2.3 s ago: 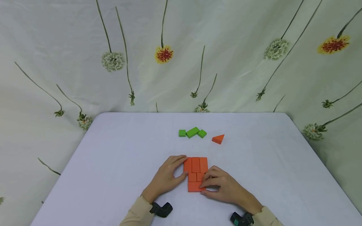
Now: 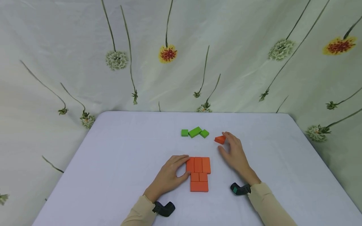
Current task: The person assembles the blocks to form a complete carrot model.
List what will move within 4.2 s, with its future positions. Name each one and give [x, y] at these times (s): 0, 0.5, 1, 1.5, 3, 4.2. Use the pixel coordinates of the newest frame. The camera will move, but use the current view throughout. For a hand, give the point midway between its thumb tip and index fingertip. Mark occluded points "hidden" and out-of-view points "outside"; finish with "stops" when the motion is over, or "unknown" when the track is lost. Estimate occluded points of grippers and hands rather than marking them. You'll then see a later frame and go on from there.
orange triangular block: [221, 139] [219, 143] [220, 148] [220, 153] [215, 170] [201, 193]
right hand: [213, 140] [213, 143] [212, 149] [212, 154] [206, 172] [191, 194]

